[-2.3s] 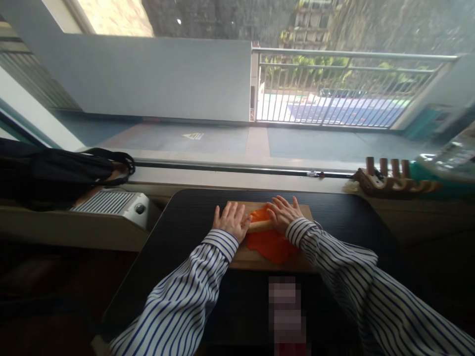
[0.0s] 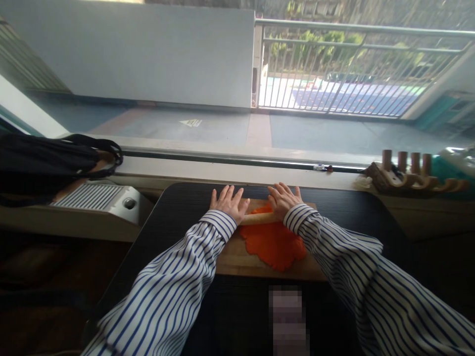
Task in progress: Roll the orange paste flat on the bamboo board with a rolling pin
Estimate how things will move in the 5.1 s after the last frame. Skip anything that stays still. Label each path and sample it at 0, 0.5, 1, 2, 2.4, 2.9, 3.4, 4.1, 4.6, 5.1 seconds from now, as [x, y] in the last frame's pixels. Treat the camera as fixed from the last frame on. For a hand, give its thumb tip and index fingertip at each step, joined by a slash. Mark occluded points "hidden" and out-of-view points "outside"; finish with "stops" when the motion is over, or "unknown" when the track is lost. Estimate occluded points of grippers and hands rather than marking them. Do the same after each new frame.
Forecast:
wooden rolling pin: [258, 219] [258, 220] [256, 222] [254, 208] [256, 213] [255, 206] [257, 217] [255, 209] [257, 216] [257, 227]
left hand: [248, 200]/[242, 189] [248, 205]/[242, 194] [243, 211]/[237, 200] [241, 186]/[236, 181] [244, 196]/[238, 189] [243, 185]/[236, 181] [248, 206]/[239, 196] [245, 187]/[237, 181] [247, 205]/[239, 195] [248, 224]/[237, 206]
right hand: [270, 196]/[268, 188] [270, 200]/[268, 192] [270, 206]/[269, 194] [266, 183]/[265, 184] [269, 192]/[266, 188] [267, 182]/[266, 182] [270, 201]/[268, 194] [268, 185]/[266, 184] [269, 201]/[268, 193] [272, 220]/[271, 206]

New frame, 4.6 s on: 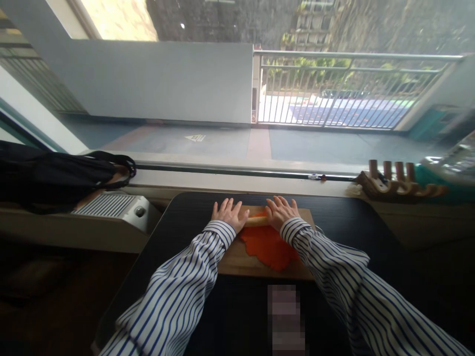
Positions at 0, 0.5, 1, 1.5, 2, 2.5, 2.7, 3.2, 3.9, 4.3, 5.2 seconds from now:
wooden rolling pin: [257, 222] [257, 231] [257, 240] [256, 229] [255, 220] [255, 221] [256, 224] [256, 234] [259, 253] [258, 251] [265, 245]
left hand: [247, 211]/[240, 202] [248, 229]/[238, 213] [249, 249]/[238, 227] [247, 224]/[236, 210] [247, 206]/[237, 198] [247, 210]/[238, 202] [247, 216]/[238, 204] [247, 236]/[238, 219] [244, 267]/[242, 247] [234, 257]/[241, 245] [260, 246]/[247, 224]
right hand: [267, 207]/[267, 200] [270, 224]/[269, 212] [273, 244]/[272, 224] [266, 222]/[269, 208] [263, 204]/[265, 197] [264, 208]/[266, 200] [265, 213]/[267, 203] [269, 232]/[270, 216] [280, 266]/[277, 243] [282, 259]/[276, 245] [284, 231]/[281, 219]

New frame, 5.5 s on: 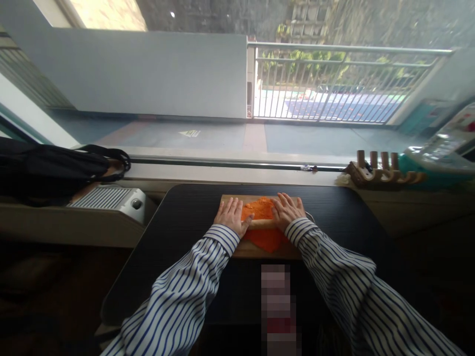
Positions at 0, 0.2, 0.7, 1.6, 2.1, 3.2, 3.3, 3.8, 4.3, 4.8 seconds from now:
wooden rolling pin: [261, 224] [261, 223] [259, 235] [261, 224] [262, 229] [260, 220] [261, 222] [259, 224] [258, 216] [259, 222]
left hand: [252, 214]/[241, 201] [251, 212]/[241, 201] [254, 239]/[242, 216] [251, 212]/[241, 200] [252, 224]/[240, 206] [252, 205]/[243, 196] [252, 210]/[243, 199] [251, 213]/[242, 201] [250, 198]/[242, 189] [252, 210]/[243, 199]
right hand: [273, 207]/[272, 199] [272, 207]/[271, 199] [276, 229]/[275, 216] [272, 208]/[272, 198] [274, 217]/[274, 206] [271, 202]/[271, 194] [272, 207]/[272, 198] [271, 210]/[272, 200] [269, 195]/[269, 189] [270, 208]/[270, 199]

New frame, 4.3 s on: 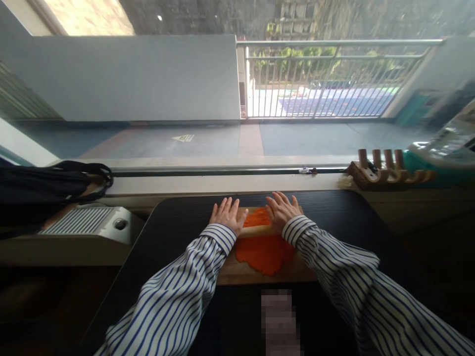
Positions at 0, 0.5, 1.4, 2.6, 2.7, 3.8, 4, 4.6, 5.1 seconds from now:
wooden rolling pin: [256, 230] [257, 238] [262, 269] [263, 266] [263, 268] [254, 250] [256, 258] [250, 248] [254, 262]
left hand: [246, 210]/[236, 200] [248, 226]/[239, 212] [241, 276]/[245, 254] [252, 275]/[247, 247] [251, 278]/[249, 251] [239, 247]/[228, 229] [246, 264]/[233, 241] [235, 240]/[223, 222] [245, 268]/[231, 242]
right hand: [267, 206]/[266, 198] [268, 221]/[268, 210] [282, 271]/[276, 257] [283, 265]/[278, 251] [283, 269]/[279, 253] [262, 229]/[258, 220] [269, 243]/[265, 227] [260, 222]/[256, 212] [272, 249]/[267, 229]

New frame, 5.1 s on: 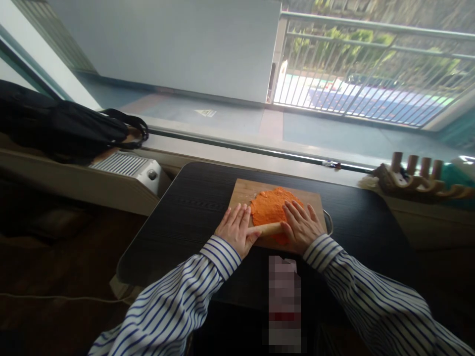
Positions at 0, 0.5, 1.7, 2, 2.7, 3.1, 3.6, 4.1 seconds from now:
wooden rolling pin: [266, 229] [263, 216] [257, 210] [265, 219] [260, 210] [262, 210] [261, 200] [263, 207]
left hand: [259, 231]/[248, 208] [251, 201]/[242, 187] [245, 189]/[237, 180] [255, 216]/[245, 198] [251, 197]/[243, 186] [252, 207]/[245, 194] [248, 187]/[243, 177] [251, 201]/[243, 187]
right hand: [284, 222]/[282, 206] [275, 195]/[274, 186] [270, 183]/[269, 177] [277, 203]/[277, 193] [271, 184]/[271, 179] [274, 194]/[274, 184] [273, 179]/[271, 175] [276, 195]/[275, 187]

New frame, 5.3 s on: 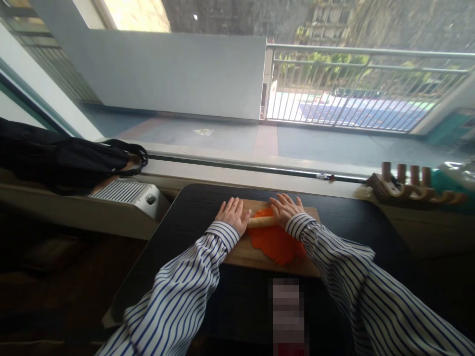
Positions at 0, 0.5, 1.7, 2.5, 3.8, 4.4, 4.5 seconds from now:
wooden rolling pin: [260, 222] [259, 232] [242, 226] [247, 225] [254, 226] [253, 225] [250, 225]
left hand: [249, 212]/[243, 200] [250, 238]/[243, 219] [240, 241]/[232, 228] [251, 248]/[244, 227] [269, 254]/[258, 232] [264, 253]/[256, 232] [258, 252]/[250, 232]
right hand: [272, 206]/[270, 198] [274, 225]/[272, 212] [242, 202]/[238, 199] [243, 202]/[240, 196] [251, 203]/[248, 191] [248, 204]/[246, 194] [243, 204]/[242, 196]

